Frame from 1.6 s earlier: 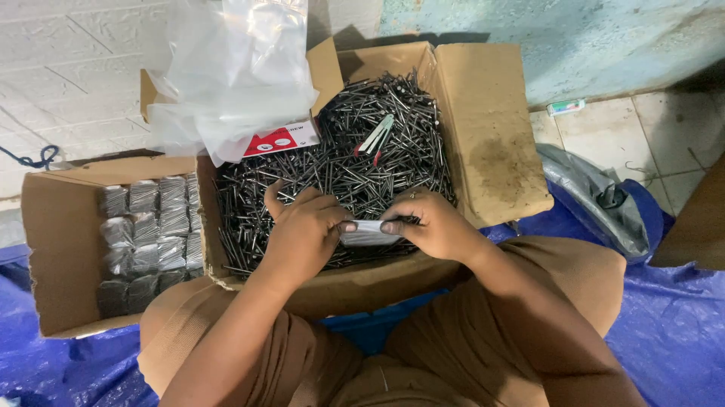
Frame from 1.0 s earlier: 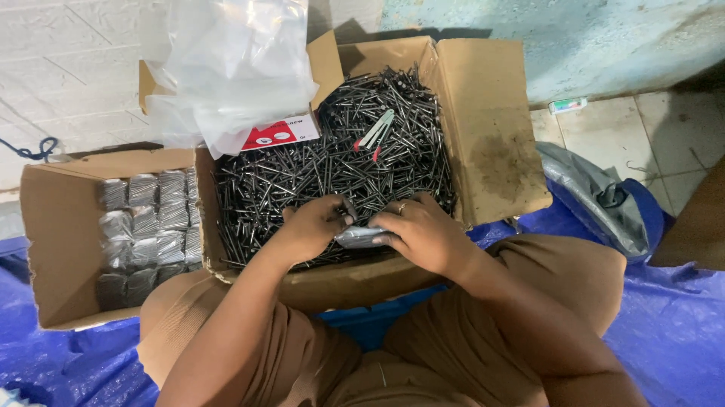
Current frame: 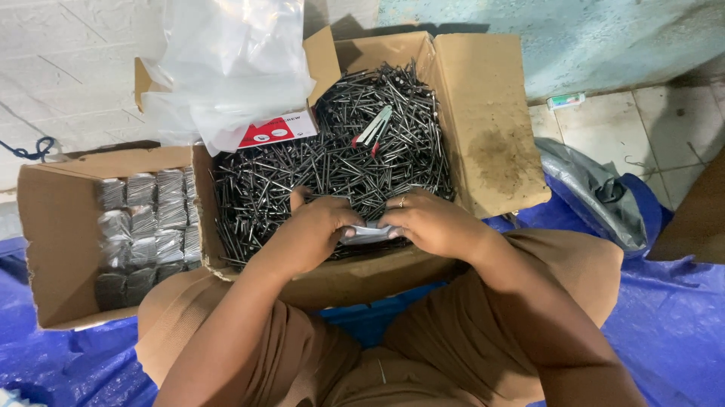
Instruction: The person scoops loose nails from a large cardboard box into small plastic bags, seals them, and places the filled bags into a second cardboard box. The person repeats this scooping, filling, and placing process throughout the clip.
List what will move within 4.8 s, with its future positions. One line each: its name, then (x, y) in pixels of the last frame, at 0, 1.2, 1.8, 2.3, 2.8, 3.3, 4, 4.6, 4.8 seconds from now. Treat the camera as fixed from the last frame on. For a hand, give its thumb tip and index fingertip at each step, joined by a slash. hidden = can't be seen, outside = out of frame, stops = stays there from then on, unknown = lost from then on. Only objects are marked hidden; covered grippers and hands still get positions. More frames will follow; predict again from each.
plastic bag filled with nails: (368, 234) (369, 225) (360, 229) (360, 229) (364, 228) (362, 229) (361, 229) (357, 234) (353, 228)
left hand: (354, 233)/(355, 230) (355, 209)/(357, 211) (347, 216)/(346, 216) (355, 213)/(356, 219) (361, 221)/(358, 209) (357, 222)/(356, 214) (349, 214)/(347, 213) (350, 219)/(351, 216) (346, 210)/(348, 208)
right hand: (390, 235)/(388, 230) (371, 237)/(374, 210) (370, 222)/(368, 222) (367, 221)/(365, 226) (379, 213)/(366, 216) (369, 224)/(374, 223) (367, 239)/(369, 217) (363, 230)/(368, 225) (362, 228)/(365, 219)

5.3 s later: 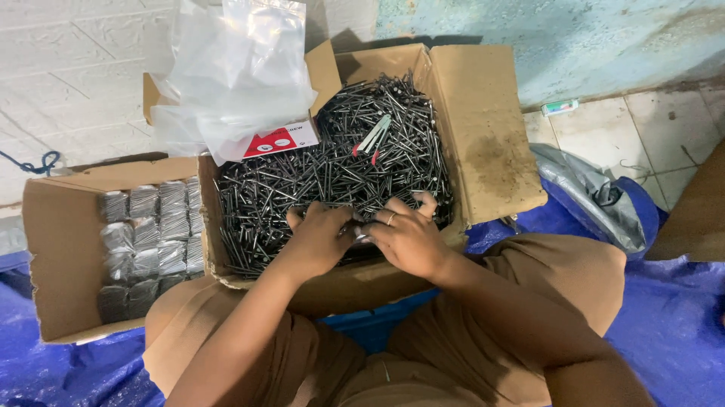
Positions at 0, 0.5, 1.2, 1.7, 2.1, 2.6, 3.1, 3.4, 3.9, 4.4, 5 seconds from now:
plastic bag filled with nails: (360, 234) (366, 233) (372, 233) (373, 231) (376, 231) (369, 236) stops
red and silver stapler: (374, 137) (374, 137) (373, 134) (372, 143) (386, 141) (394, 214) (380, 230) stops
left hand: (353, 234)/(354, 224) (359, 239)/(355, 234) (360, 234)/(357, 237) (359, 234)/(360, 232) (360, 231)/(360, 232) (360, 231)/(359, 231) (360, 225)/(358, 229) (359, 228)/(360, 231) (360, 225)/(358, 227) (367, 233)/(363, 227) (369, 226)/(363, 227)
right hand: (367, 233)/(373, 234) (371, 234)/(372, 229) (363, 156)/(361, 135) (363, 156)/(375, 137) (403, 137)/(398, 134) (386, 234)/(389, 187) (375, 245)/(376, 216) (375, 244)/(380, 219) (374, 240)/(380, 220) stops

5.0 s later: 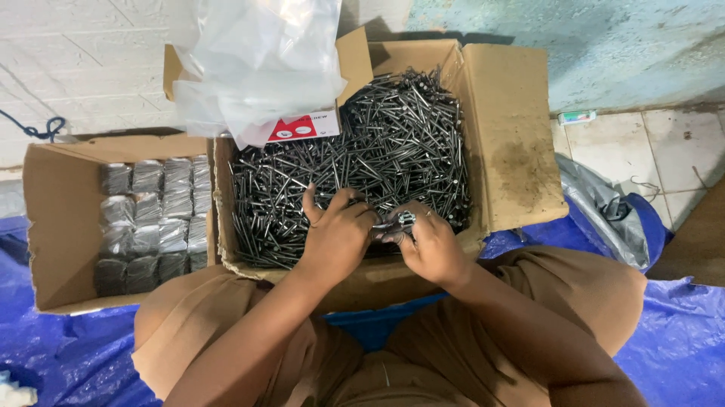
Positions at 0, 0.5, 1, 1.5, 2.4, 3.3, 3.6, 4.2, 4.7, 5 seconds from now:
plastic bag filled with nails: (382, 234) (383, 231) (390, 223) (385, 216) (374, 198) (378, 201) (378, 200) (351, 200) (311, 197) (311, 200)
red and silver stapler: (395, 223) (398, 219) (432, 175) (408, 180) hidden (432, 219) (432, 219) (432, 219) (432, 219) hidden
left hand: (378, 222)/(372, 222) (378, 221)/(370, 221) (376, 220)/(372, 218) (367, 207)/(374, 207) (365, 183)/(354, 172) (368, 230)/(367, 166) (360, 209)/(366, 163) (328, 209)/(331, 171) (304, 219)/(290, 171) (305, 229)/(293, 179)
right hand: (381, 233)/(390, 218) (381, 234)/(389, 220) (412, 187)/(427, 160) (389, 205)/(389, 173) (384, 195)/(383, 178) (393, 225)/(383, 164) (386, 223)/(380, 165) (356, 229)/(345, 170) (319, 227)/(308, 173) (320, 228)/(308, 179)

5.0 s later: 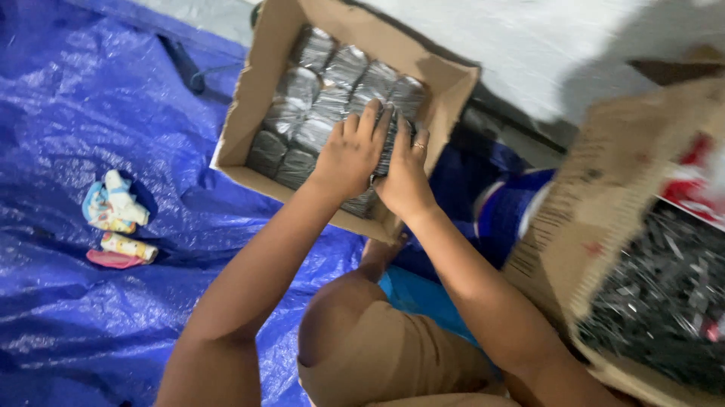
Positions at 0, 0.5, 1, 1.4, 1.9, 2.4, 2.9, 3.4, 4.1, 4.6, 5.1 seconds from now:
plastic bag filled with nails: (386, 144) (361, 82) (346, 74) (307, 79) (300, 98) (387, 193) stops
left hand: (362, 172)/(385, 108) (344, 126)/(362, 98) (349, 132)/(349, 99) (339, 132)/(340, 102) (327, 144)/(332, 118) (334, 154)/(327, 121) (337, 164)/(344, 132) (351, 158)/(347, 127) (432, 47)/(418, 18) (559, 114)/(563, 82) (552, 200)/(552, 174)
right hand: (381, 180)/(401, 118) (355, 150)/(373, 105) (351, 154)/(355, 110) (341, 153)/(354, 112) (335, 164)/(339, 126) (357, 162)/(378, 129) (343, 161)/(366, 131) (349, 152)/(364, 126) (442, 42)/(464, 17) (561, 113)/(572, 76) (558, 198)/(554, 158)

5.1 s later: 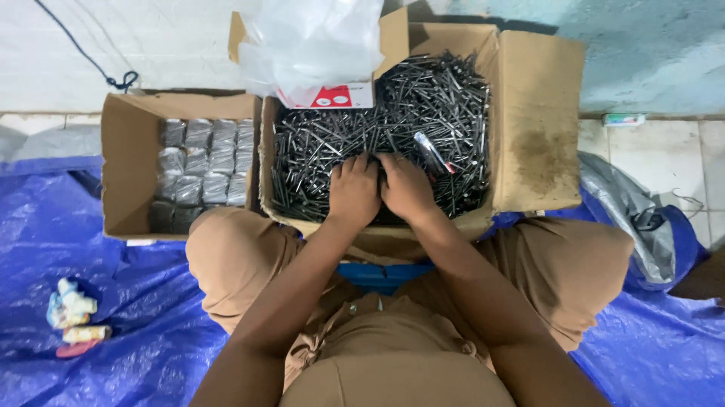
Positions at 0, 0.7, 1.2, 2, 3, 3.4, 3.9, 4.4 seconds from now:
small clear plastic bag: hidden hidden (396, 136) (416, 203) (430, 243) (420, 242) (427, 238) (419, 225)
left hand: (374, 183)/(374, 166) (413, 185)/(413, 168) (394, 160)/(400, 141) (415, 210)/(423, 214) (435, 258)/(427, 242) (417, 220)/(422, 217) (409, 225)/(413, 213) (408, 219)/(408, 199)
right hand: (384, 181)/(378, 157) (420, 185)/(415, 160) (414, 135)/(406, 123) (442, 246)/(443, 251) (443, 234)/(443, 234) (428, 250)/(431, 212) (423, 244)/(444, 216) (429, 243)/(421, 244)

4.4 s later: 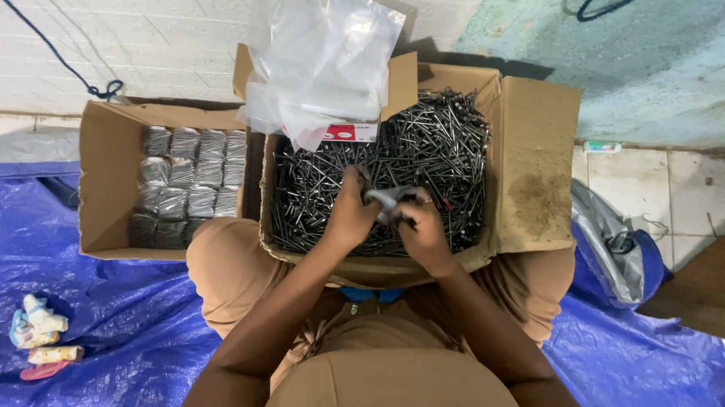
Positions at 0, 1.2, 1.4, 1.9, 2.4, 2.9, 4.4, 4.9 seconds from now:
small clear plastic bag: (387, 202) (392, 195) (391, 191) (393, 194) (388, 189) (382, 188) (389, 198) (394, 193)
left hand: (375, 198)/(371, 177) (382, 202)/(386, 193) (378, 207)/(384, 202) (376, 201)/(384, 191) (372, 191)/(381, 180) (367, 191)/(378, 178) (380, 199)/(393, 192) (386, 201)/(396, 190)
right hand: (401, 219)/(392, 221) (398, 212)/(392, 203) (408, 200)/(400, 191) (419, 210)/(393, 197) (412, 223)/(405, 215) (405, 215)/(396, 212) (411, 199)/(401, 188) (408, 196)/(401, 194)

